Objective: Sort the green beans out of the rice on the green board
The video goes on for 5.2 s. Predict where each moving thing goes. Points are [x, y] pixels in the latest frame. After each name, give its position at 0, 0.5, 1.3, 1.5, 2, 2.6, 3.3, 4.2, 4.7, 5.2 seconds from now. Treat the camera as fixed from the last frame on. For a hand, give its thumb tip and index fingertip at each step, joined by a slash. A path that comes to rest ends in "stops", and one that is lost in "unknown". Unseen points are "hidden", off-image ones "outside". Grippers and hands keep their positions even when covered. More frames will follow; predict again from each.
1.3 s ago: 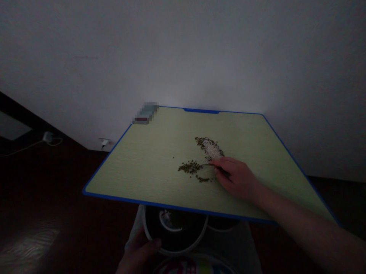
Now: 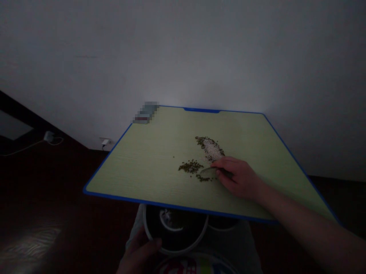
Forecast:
clear plastic protractor: [209, 171] [209, 170] [209, 172] [209, 174] [208, 172] [208, 168] [208, 167] [208, 171] [207, 173] [201, 171]
right hand: [218, 171]/[208, 168] [219, 170]/[210, 168] [220, 172]/[209, 169] [220, 173]/[210, 172] [218, 172]/[209, 170] [217, 170]/[208, 166] [217, 169]/[208, 165] [217, 171]/[208, 168] [217, 173]/[206, 171] [210, 173]/[199, 171]

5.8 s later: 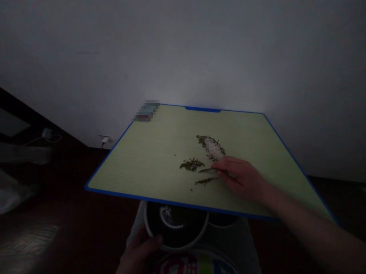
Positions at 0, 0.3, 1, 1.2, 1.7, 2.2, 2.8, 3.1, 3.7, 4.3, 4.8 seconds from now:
clear plastic protractor: [209, 171] [227, 167] [198, 182] [191, 190] [218, 182] [194, 193] [195, 189] [188, 193] [212, 168] [214, 167] [212, 162]
dark bowl with white rim: [177, 224] [177, 223] [184, 226] [185, 226] [186, 227] [187, 228] [187, 229] [187, 228] [186, 228] [183, 228] [183, 229]
small batch of green beans: [205, 181] [205, 181] [200, 191] [196, 199] [198, 202] [192, 201] [187, 201] hidden hidden hidden hidden
left hand: [162, 234]/[162, 210] [162, 235]/[161, 207] [168, 242]/[167, 210] [170, 243]/[170, 213] [170, 244]/[171, 215] [171, 245]/[172, 215] [171, 245]/[172, 217] [171, 244]/[172, 216] [169, 242]/[171, 212] [169, 238]/[165, 208] [170, 240]/[164, 209]
right hand: [220, 171]/[209, 169] [237, 172]/[229, 165] [207, 182]/[199, 175] [200, 190]/[192, 184] [225, 185]/[219, 178] [204, 195]/[197, 190] [204, 191]/[196, 185] [198, 194]/[189, 189] [223, 170]/[216, 168] [224, 173]/[218, 170] [221, 166]/[215, 163]

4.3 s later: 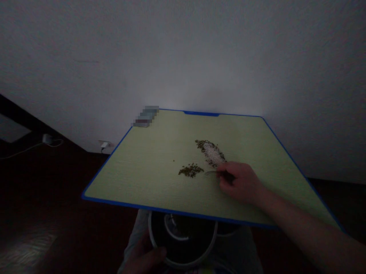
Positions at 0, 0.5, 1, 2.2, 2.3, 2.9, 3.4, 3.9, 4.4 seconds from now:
right hand: [224, 179]/[217, 176] [221, 172]/[215, 169] [219, 172]/[212, 168] [221, 172]/[214, 170] [220, 173]/[213, 170] [223, 176]/[215, 173] [225, 178]/[218, 177] [225, 177]/[217, 174] [220, 177]/[213, 173]

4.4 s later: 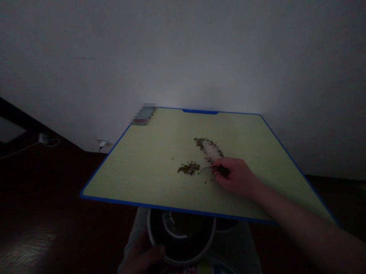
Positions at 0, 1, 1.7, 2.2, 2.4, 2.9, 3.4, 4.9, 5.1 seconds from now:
clear plastic protractor: [208, 169] [208, 173] [193, 192] [208, 184] [199, 181] [206, 177] [201, 178] [232, 176] [228, 173]
left hand: [167, 248]/[161, 214] [167, 249]/[164, 214] [169, 248]/[169, 214] [168, 248]/[169, 215] [169, 248]/[168, 213] [168, 247]/[168, 212] [168, 244]/[166, 213] stops
right hand: [219, 175]/[212, 171] [215, 179]/[203, 168] [201, 196]/[194, 186] [215, 189]/[209, 184] [208, 188]/[199, 182] [218, 187]/[206, 182] [214, 189]/[203, 184] [241, 184]/[233, 180] [239, 180]/[231, 177]

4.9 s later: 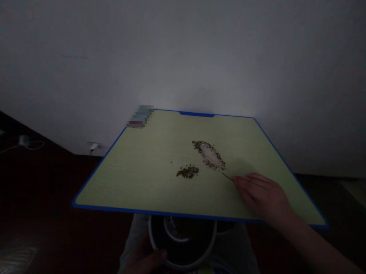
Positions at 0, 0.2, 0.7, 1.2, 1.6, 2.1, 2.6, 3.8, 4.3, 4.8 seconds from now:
clear plastic protractor: [230, 178] [226, 175] [223, 173] [221, 174] [221, 174] [218, 176] [210, 174] [213, 170] [199, 180] [208, 181]
right hand: [239, 185]/[231, 182] [237, 182]/[229, 179] [233, 179]/[225, 176] [231, 180]/[222, 177] [231, 180]/[223, 178] [227, 180]/[218, 179] [217, 176]/[209, 174] [221, 176]/[214, 170] [206, 183]/[201, 174] [213, 184]/[208, 175]

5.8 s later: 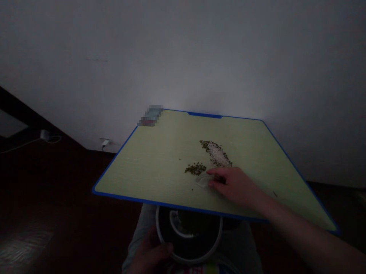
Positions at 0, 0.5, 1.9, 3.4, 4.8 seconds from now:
clear plastic protractor: [204, 179] [197, 203] [216, 173] [217, 168] [214, 171]
right hand: [210, 182]/[205, 174] [203, 207]/[195, 203] [224, 177]/[217, 171] [225, 172]/[218, 166] [220, 175]/[213, 169]

